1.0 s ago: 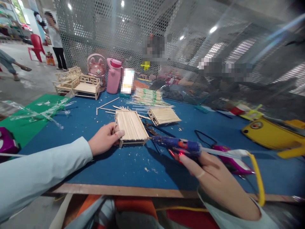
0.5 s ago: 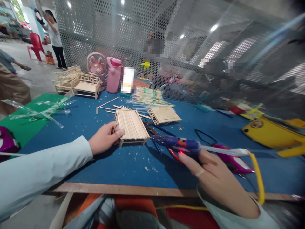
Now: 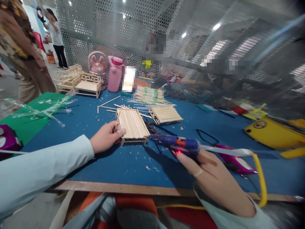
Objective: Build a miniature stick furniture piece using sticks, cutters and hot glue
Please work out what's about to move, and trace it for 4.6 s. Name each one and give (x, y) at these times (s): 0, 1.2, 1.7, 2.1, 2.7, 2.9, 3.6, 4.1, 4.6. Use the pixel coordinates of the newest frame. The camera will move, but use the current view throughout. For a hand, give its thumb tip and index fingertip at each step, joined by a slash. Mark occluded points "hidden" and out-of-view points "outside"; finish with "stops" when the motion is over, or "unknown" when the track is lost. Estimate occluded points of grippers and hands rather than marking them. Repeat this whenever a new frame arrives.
blue hot glue gun: hidden (168, 140) (162, 139) (161, 139) (196, 117) (176, 111) (172, 108) (174, 113) (174, 113)
short wooden stick: hidden (112, 110) (117, 111) (117, 111) (127, 116) (139, 132) (139, 138) (137, 138) (136, 138)
left hand: (127, 131)/(118, 132) (114, 117)/(112, 125) (113, 119)/(116, 122) (114, 119)/(116, 123) (120, 123)/(124, 123) (128, 136)/(129, 134) (130, 139)/(131, 138) (127, 138)/(127, 134) (123, 138)/(121, 140)

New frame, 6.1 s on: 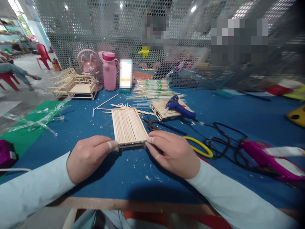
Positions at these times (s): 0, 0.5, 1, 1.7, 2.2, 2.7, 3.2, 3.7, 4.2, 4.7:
left hand: (113, 147)/(117, 146) (117, 143)/(116, 147) (119, 143)/(115, 143) (115, 149)/(125, 145) (118, 149)/(128, 144) (117, 144)/(121, 140) (117, 138)/(118, 134) (117, 138)/(118, 134) (114, 133)/(115, 129) (110, 106)/(110, 106)
right hand: (148, 143)/(147, 144) (148, 142)/(147, 144) (148, 142)/(147, 144) (147, 143)/(147, 142) (144, 146)/(146, 139) (155, 136)/(154, 126) (149, 137)/(147, 140) (151, 135)/(150, 137) (166, 118)/(167, 133) (155, 136)/(158, 133)

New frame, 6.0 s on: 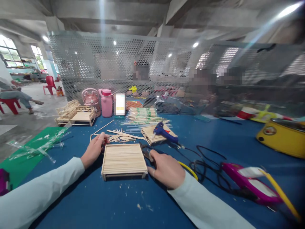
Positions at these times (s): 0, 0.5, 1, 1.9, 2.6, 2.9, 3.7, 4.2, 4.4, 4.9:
miniature slatted stick table: (124, 160) (124, 160) (124, 160) (124, 160) (124, 160) (124, 160) (124, 160) (124, 159) (125, 154) (126, 146)
long wooden stick: (103, 127) (103, 127) (103, 127) (103, 127) (103, 127) (101, 126) (156, 149) (168, 163) (168, 151) (160, 124)
left hand: (108, 131)/(110, 137) (106, 134)/(109, 141) (105, 133)/(109, 141) (112, 143)/(112, 141) (95, 137)/(97, 134) (96, 132)/(95, 133) (112, 146)/(113, 145) (103, 175)/(101, 156) (105, 161)/(101, 146) (107, 145)/(103, 137)
right hand: (150, 166)/(150, 161) (157, 150)/(157, 151) (159, 137)/(159, 140) (151, 160)/(147, 149) (140, 135)/(139, 135) (130, 133)/(129, 130) (134, 148)/(127, 139) (156, 166)/(151, 170) (154, 156)/(148, 161) (154, 138)/(153, 147)

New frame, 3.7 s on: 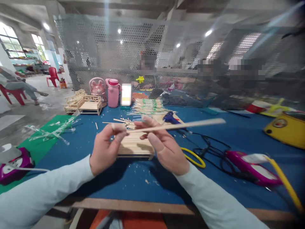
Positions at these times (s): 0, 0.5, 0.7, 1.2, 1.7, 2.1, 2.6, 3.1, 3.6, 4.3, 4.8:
miniature slatted stick table: (136, 145) (133, 144) (135, 139) (135, 132) (136, 131) (136, 131) (136, 132) (136, 132) (135, 133) (137, 146) (137, 146)
long wooden stick: (174, 126) (178, 146) (179, 134) (171, 112) (141, 125) (139, 126) (140, 127) (140, 127) (140, 129) (143, 133) (144, 126)
left hand: (124, 130)/(124, 130) (114, 158)/(110, 141) (116, 145)/(111, 132) (118, 131)/(113, 125) (119, 130)/(116, 125) (119, 131)/(117, 125) (119, 131)/(118, 125) (118, 132)/(117, 126) (118, 136)/(117, 130) (128, 140)/(131, 129) (139, 129)/(135, 137)
right hand: (147, 131)/(138, 124) (164, 150)/(158, 155) (163, 141)/(156, 147) (163, 126)/(161, 134) (160, 135)/(152, 132) (158, 135)/(151, 132) (160, 134)/(154, 134) (157, 133)/(155, 133) (159, 134)/(156, 135) (155, 136)/(152, 137) (163, 129)/(159, 119)

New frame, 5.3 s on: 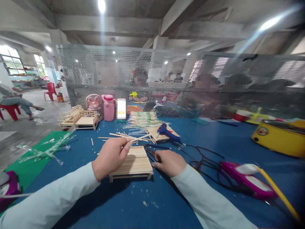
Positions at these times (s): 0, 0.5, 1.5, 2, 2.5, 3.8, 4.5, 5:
long wooden stick: (139, 139) (137, 139) (158, 156) (129, 125) (134, 129) (115, 127) (125, 164) (136, 201)
blue-handled cutters: hidden (152, 146) (154, 123) (148, 145) (146, 145) (150, 146) (156, 154) (156, 154)
left hand: (131, 142)/(129, 152) (131, 142)/(128, 152) (147, 157)/(142, 173) (126, 134)/(127, 143) (129, 138)/(125, 149) (115, 130)/(122, 130) (136, 168)/(143, 146) (112, 181)/(107, 156)
right hand: (153, 162)/(157, 162) (156, 150)/(156, 151) (159, 156)/(139, 127) (161, 160)/(141, 137) (157, 160)/(139, 138) (156, 150)/(151, 136) (146, 168)/(137, 162) (154, 189)/(147, 191)

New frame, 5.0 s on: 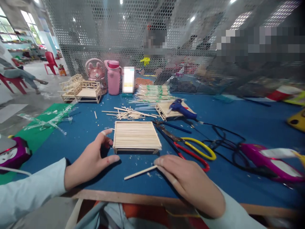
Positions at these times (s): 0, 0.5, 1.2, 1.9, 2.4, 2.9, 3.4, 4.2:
miniature slatted stick table: (136, 136) (137, 131) (138, 121) (136, 121) (136, 118) (147, 118) (149, 120) (138, 119)
long wooden stick: (141, 172) (141, 156) (143, 126) (135, 124) (134, 125) (144, 120) (145, 120) (135, 119)
left hand: (118, 153)/(112, 131) (120, 135)/(119, 135) (121, 119)/(119, 127) (121, 121)/(119, 130) (127, 125)/(123, 119) (133, 121)/(130, 125) (132, 121)/(128, 125) (125, 124)/(124, 110)
right hand: (162, 164)/(154, 165) (159, 151)/(153, 155) (162, 126)/(158, 125) (154, 122)/(152, 124) (153, 122)/(149, 121) (154, 122)/(151, 115) (158, 122)/(156, 119) (154, 122)/(148, 120)

